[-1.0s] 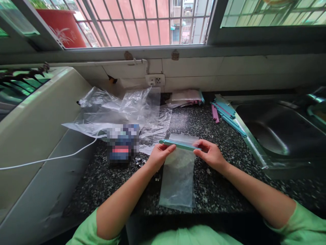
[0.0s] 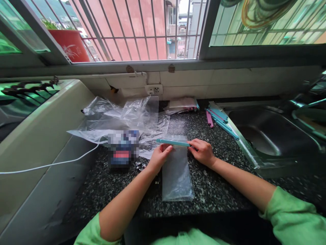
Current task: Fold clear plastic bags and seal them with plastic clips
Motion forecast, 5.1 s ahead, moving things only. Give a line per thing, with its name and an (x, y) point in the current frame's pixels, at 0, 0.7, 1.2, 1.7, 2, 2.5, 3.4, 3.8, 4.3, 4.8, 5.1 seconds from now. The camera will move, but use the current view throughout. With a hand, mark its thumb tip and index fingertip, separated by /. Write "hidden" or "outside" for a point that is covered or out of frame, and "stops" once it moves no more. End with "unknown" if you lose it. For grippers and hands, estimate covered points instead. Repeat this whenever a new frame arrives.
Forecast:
folded clear plastic bag: (176, 169) (185, 115) (184, 103) stops
teal plastic sealing clip: (174, 143) (191, 104) (198, 100) (196, 102) stops
clear plastic zip bag: (141, 114) (141, 114) (141, 114) (141, 114) (141, 114) (141, 117) (169, 120) (172, 129) (169, 136) (172, 135) (173, 136)
left hand: (174, 146)/(173, 147) (178, 120)/(178, 122) (178, 110)/(174, 108) (178, 111)/(168, 106) (180, 118)/(180, 115) (117, 117)/(117, 116) (162, 131)/(158, 138) (173, 136)/(170, 145) (177, 143)/(177, 152) stops
right hand: (188, 146)/(185, 144) (198, 114)/(198, 112) (198, 109)/(199, 110) (194, 108)/(197, 111) (189, 111)/(192, 114) (160, 121)/(162, 123) (196, 120)/(195, 122) (210, 133)/(209, 132) (194, 147)/(191, 145) (192, 150)/(189, 146) (192, 152)/(190, 154)

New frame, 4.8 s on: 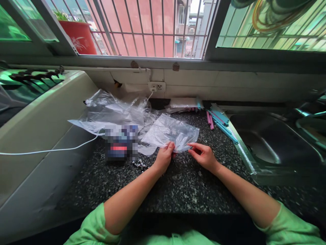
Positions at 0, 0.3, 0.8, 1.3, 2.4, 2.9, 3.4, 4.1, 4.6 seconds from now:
clear plastic zip bag: (171, 133) (172, 134) (168, 132) (169, 136) (182, 119) (179, 137) (184, 142) (180, 154) (186, 168)
left hand: (176, 141)/(174, 151) (175, 141)/(174, 151) (173, 140)/(174, 149) (171, 138)/(172, 147) (156, 130)/(159, 132) (160, 133)/(162, 138) (163, 136)/(164, 143) (161, 133)/(161, 137) (163, 135)/(162, 138)
right hand: (189, 150)/(186, 145) (189, 151)/(187, 153) (187, 153)/(186, 151) (195, 153)/(194, 156) (204, 140)/(205, 143) (206, 140)/(201, 144) (203, 143)/(202, 145) (201, 141)/(200, 144) (205, 138)/(203, 142)

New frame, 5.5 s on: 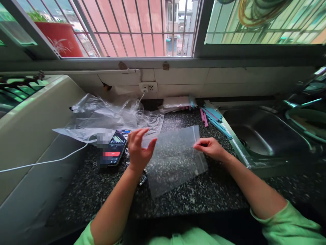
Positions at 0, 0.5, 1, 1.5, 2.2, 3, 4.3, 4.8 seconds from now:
clear plastic zip bag: (175, 159) (179, 139) (178, 141) (191, 188) (180, 182) (181, 185) (179, 191) (170, 175)
left hand: (155, 139)/(150, 131) (159, 140)/(157, 141) (156, 138)/(155, 135) (169, 145)/(168, 146) (165, 145)/(160, 150) (167, 148)/(161, 152) (172, 152)/(168, 153) (160, 144)/(157, 146)
right hand: (193, 147)/(195, 150) (198, 138)/(198, 138) (198, 138)/(198, 137) (194, 155)/(196, 158) (181, 149)/(181, 152) (180, 152)/(181, 154) (178, 153)/(178, 156) (185, 146)/(187, 148)

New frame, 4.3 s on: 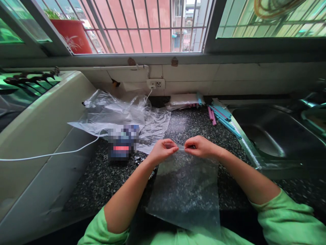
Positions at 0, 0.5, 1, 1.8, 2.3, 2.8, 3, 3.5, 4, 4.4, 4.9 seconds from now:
clear plastic zip bag: (186, 187) (178, 171) (177, 167) (190, 151) (180, 163) (180, 162) (182, 168) (182, 172) (177, 164) (173, 151) (170, 149)
left hand: (180, 149)/(177, 150) (169, 140)/(165, 142) (168, 138)/(164, 140) (165, 134)/(164, 136) (163, 130)/(165, 138) (170, 136)/(168, 137) (174, 139)/(172, 141) (174, 140)/(171, 143) (170, 137)/(169, 139) (160, 129)/(159, 129) (157, 128)/(156, 128)
right hand: (186, 150)/(185, 153) (193, 143)/(195, 145) (198, 139)/(199, 140) (198, 135)/(193, 131) (178, 162)/(170, 149) (179, 145)/(178, 144) (184, 134)/(184, 134) (184, 137)/(186, 140) (183, 141)/(185, 144) (183, 153)/(185, 156) (189, 168)/(192, 169)

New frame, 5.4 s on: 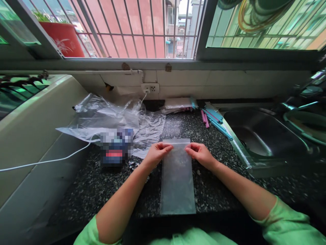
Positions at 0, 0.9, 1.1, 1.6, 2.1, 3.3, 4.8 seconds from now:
clear plastic zip bag: (178, 176) (178, 175) (179, 175) (177, 173) (171, 174) stops
teal plastic sealing clip: (222, 130) (222, 130) (222, 130) (221, 129) (219, 126) (175, 143) (176, 144)
left hand: (174, 147)/(173, 149) (176, 147)/(175, 150) (177, 149)/(176, 152) (175, 149)/(174, 151) (173, 148)/(172, 150) (169, 150)/(170, 148) (166, 151)/(167, 150)
right hand: (184, 150)/(185, 152) (186, 147)/(187, 148) (187, 146)/(188, 149) (227, 132)/(230, 132) (227, 132)/(228, 133) (188, 148)/(187, 146) (187, 150)/(186, 149)

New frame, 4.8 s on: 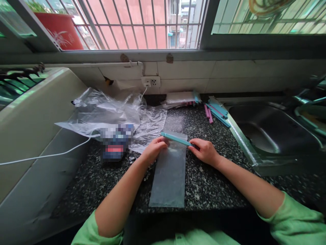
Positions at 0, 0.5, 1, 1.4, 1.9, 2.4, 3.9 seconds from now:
clear plastic zip bag: (170, 170) (167, 170) (166, 171) (168, 171) (168, 171) (167, 170) (163, 167)
teal plastic sealing clip: (177, 140) (176, 140) (176, 142) (176, 140) (177, 140) (179, 138) (202, 139)
left hand: (166, 146)/(168, 146) (164, 135)/(165, 141) (166, 134)/(167, 142) (165, 133)/(167, 140) (164, 132)/(167, 140) (162, 132)/(167, 139) (158, 132)/(162, 138)
right hand: (189, 146)/(188, 144) (189, 146)/(187, 144) (189, 146)/(187, 145) (191, 145)/(188, 144) (191, 145)/(188, 142) (192, 142)/(191, 140) (196, 142)/(196, 139)

